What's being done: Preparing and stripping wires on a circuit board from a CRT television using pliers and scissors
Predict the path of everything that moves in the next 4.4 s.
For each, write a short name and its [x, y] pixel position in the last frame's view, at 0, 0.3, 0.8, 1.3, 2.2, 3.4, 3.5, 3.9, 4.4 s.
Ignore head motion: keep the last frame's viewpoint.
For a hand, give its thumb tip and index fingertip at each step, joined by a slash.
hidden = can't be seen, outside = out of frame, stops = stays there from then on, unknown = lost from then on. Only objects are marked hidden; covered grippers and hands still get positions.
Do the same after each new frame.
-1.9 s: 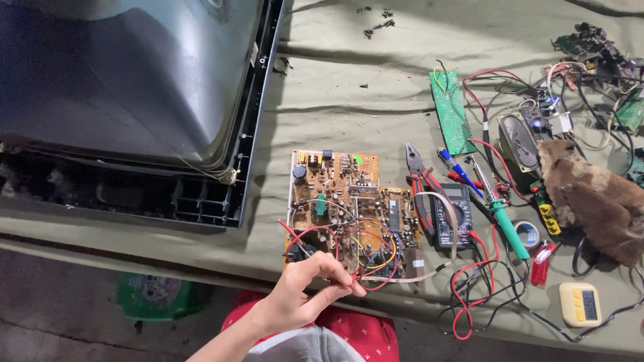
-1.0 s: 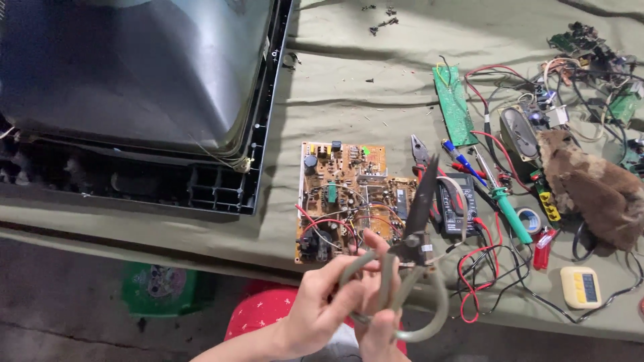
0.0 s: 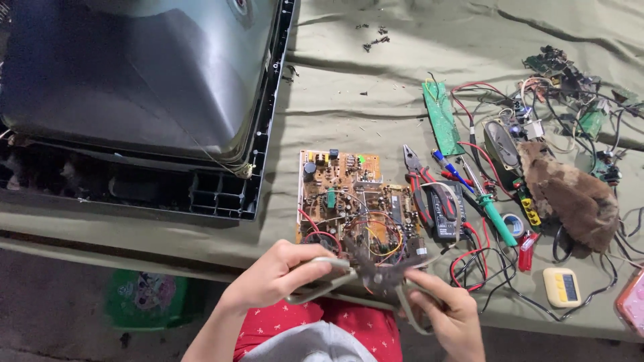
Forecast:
scissors with gray loop handles: [376, 278] [381, 268] [373, 286] [383, 321] [357, 315] [359, 307] [358, 307] [357, 305] [357, 302]
red wire: [352, 263] [363, 267] [366, 264] [366, 260] [365, 265] [362, 268] stops
left hand: [324, 265]/[339, 275] [333, 266]/[349, 265] [335, 293]/[357, 281] [345, 271]/[364, 247] [349, 269]/[361, 243] [352, 285]/[358, 246] [351, 285]/[357, 246] [350, 282]/[354, 247] [347, 283]/[353, 250]
right hand: [413, 299]/[408, 276] [402, 281]/[466, 254] [371, 271]/[382, 247] [349, 345]/[398, 257] [339, 328]/[377, 255] [343, 320]/[370, 244] [341, 321]/[368, 245] [338, 319]/[365, 247] [337, 316]/[361, 246]

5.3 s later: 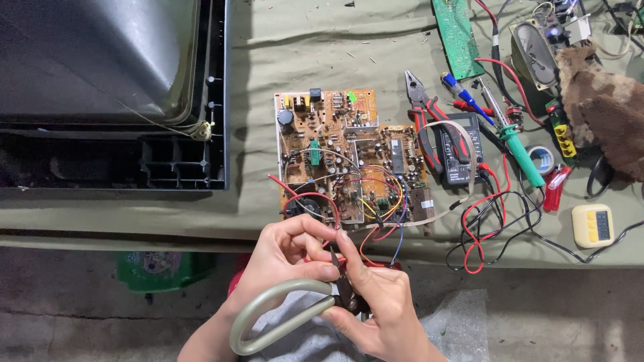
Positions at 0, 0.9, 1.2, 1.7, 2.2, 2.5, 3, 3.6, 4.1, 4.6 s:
scissors with gray loop handles: [344, 298] [357, 294] [344, 305] [346, 300] [349, 298] [353, 296] stops
red wire: [362, 249] [348, 248] [352, 250] [353, 250] [353, 252] [353, 250] [355, 248] [354, 249] [360, 246] [362, 255]
left hand: [333, 276]/[331, 242] [331, 256]/[344, 228] [334, 256]/[342, 235] [334, 262]/[346, 228] [333, 272]/[347, 227] [337, 269]/[347, 237] [342, 267]/[348, 243] [336, 271]/[350, 248] [341, 266]/[354, 245] [341, 275]/[351, 267]
right hand: [320, 313]/[338, 235] [341, 309]/[362, 224] [324, 319]/[368, 224] [327, 315]/[367, 223] [327, 315]/[366, 227] [333, 311]/[361, 227] [332, 308]/[363, 224] [331, 311]/[364, 224] [336, 308]/[369, 218] [334, 307]/[376, 218]

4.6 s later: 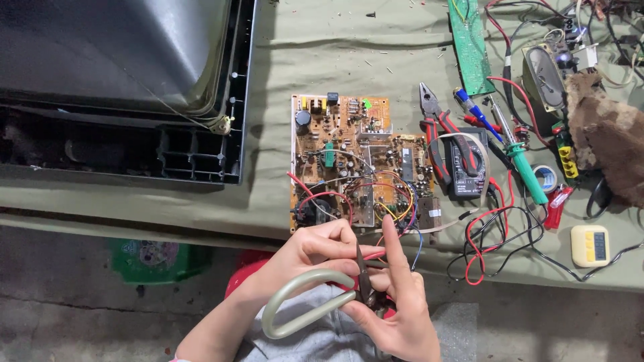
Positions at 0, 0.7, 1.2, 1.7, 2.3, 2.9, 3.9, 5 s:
scissors with gray loop handles: [365, 291] [369, 287] [368, 277] [371, 280] [371, 281] [374, 285] [374, 290] [369, 290]
red wire: [376, 254] [384, 253] [394, 239] [396, 240] [385, 248] [388, 254] [387, 256] [383, 255]
left hand: [355, 273]/[366, 265] [349, 322]/[374, 259] [356, 272]/[367, 254] [362, 277]/[374, 261] [362, 287]/[366, 273] [370, 299]/[372, 283] [364, 298]/[385, 257] [368, 309]/[384, 250]
right hand: [345, 305]/[390, 220] [338, 312]/[402, 213] [348, 285]/[375, 218] [344, 287]/[372, 223] [348, 285]/[408, 218] [350, 294]/[407, 219] [350, 299]/[408, 222] [350, 301]/[397, 222]

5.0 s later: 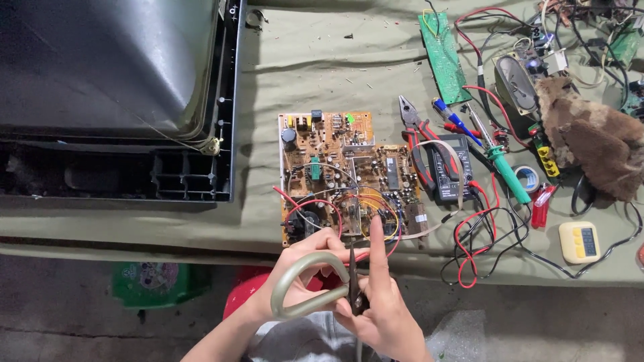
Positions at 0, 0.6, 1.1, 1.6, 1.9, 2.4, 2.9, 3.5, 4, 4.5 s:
scissors with gray loop handles: [355, 294] [352, 274] [351, 283] [345, 300] [347, 294] [345, 290] [346, 284] [348, 297] [342, 300] [335, 289]
red wire: [363, 257] [360, 243] [359, 251] [353, 260] [351, 253] [347, 250] [348, 247] [348, 251] [346, 254] [335, 251]
left hand: [351, 310]/[364, 253] [343, 276]/[362, 241] [338, 302]/[360, 252] [343, 332]/[361, 245] [334, 321]/[350, 254] [335, 309]/[355, 244] [344, 297]/[355, 251] [339, 308]/[349, 264] [339, 313]/[353, 245] [331, 298]/[344, 254]
right hand: [339, 305]/[379, 226] [338, 289]/[392, 221] [337, 293]/[377, 238] [332, 322]/[373, 240] [327, 307]/[368, 237] [331, 307]/[365, 228] [329, 300]/[357, 231] [340, 324]/[361, 234] [329, 319]/[355, 238] [322, 305]/[341, 236]

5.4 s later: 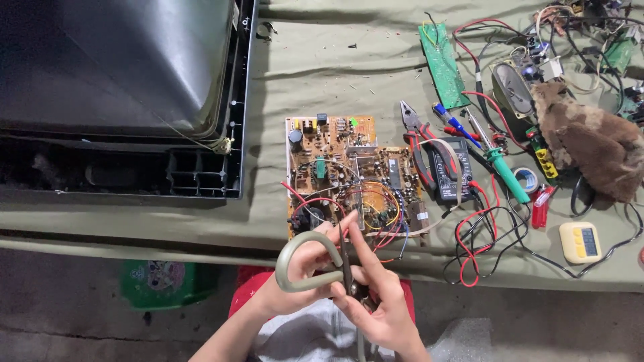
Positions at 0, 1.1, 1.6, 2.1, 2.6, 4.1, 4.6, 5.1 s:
scissors with gray loop handles: [348, 279] [344, 271] [344, 267] [370, 272] [365, 285] [350, 265] stops
red wire: [367, 234] [367, 233] [367, 233] [344, 241] [342, 229] [367, 235] stops
left hand: [344, 285]/[358, 232] [346, 284]/[354, 229] [339, 272]/[355, 228] [338, 258]/[360, 239] [331, 244]/[340, 224] [345, 266]/[352, 250] [342, 270]/[344, 243] [339, 259]/[344, 245]
right hand: [336, 295]/[352, 226] [332, 293]/[343, 236] [336, 288]/[344, 234] [363, 282]/[370, 228] [358, 302]/[370, 229] [339, 280]/[354, 233] stops

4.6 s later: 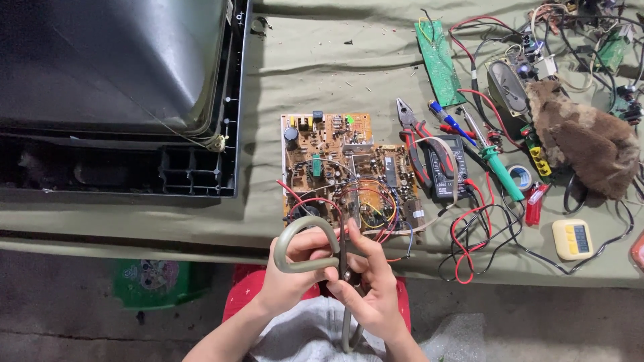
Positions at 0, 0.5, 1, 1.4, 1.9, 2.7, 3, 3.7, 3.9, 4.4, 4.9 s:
scissors with gray loop handles: [344, 267] [344, 263] [342, 262] [341, 260] [410, 273] [413, 257] [369, 215] [384, 277] [405, 274] [346, 296] [354, 292]
red wire: [362, 234] [364, 233] [365, 233] [365, 233] [325, 245] [340, 222] [301, 209] [310, 233] [306, 228] [353, 253] [352, 262]
left hand: [338, 269]/[340, 242] [335, 258]/[340, 244] [335, 263]/[341, 239] [330, 260]/[334, 257] [312, 237]/[338, 243] [348, 274]/[362, 248] [300, 228]/[321, 211] [262, 275]/[325, 219] [293, 242]/[326, 218] [330, 265]/[347, 255] [323, 330]/[357, 266]
right hand: [334, 284]/[349, 227] [332, 281]/[348, 229] [332, 282]/[349, 226] [328, 276]/[349, 233] [414, 283]/[380, 232] [438, 274]/[441, 213] [339, 311]/[406, 258] [393, 297]/[390, 253] [389, 294]/[411, 243] [333, 317]/[364, 244] [341, 313]/[366, 250]

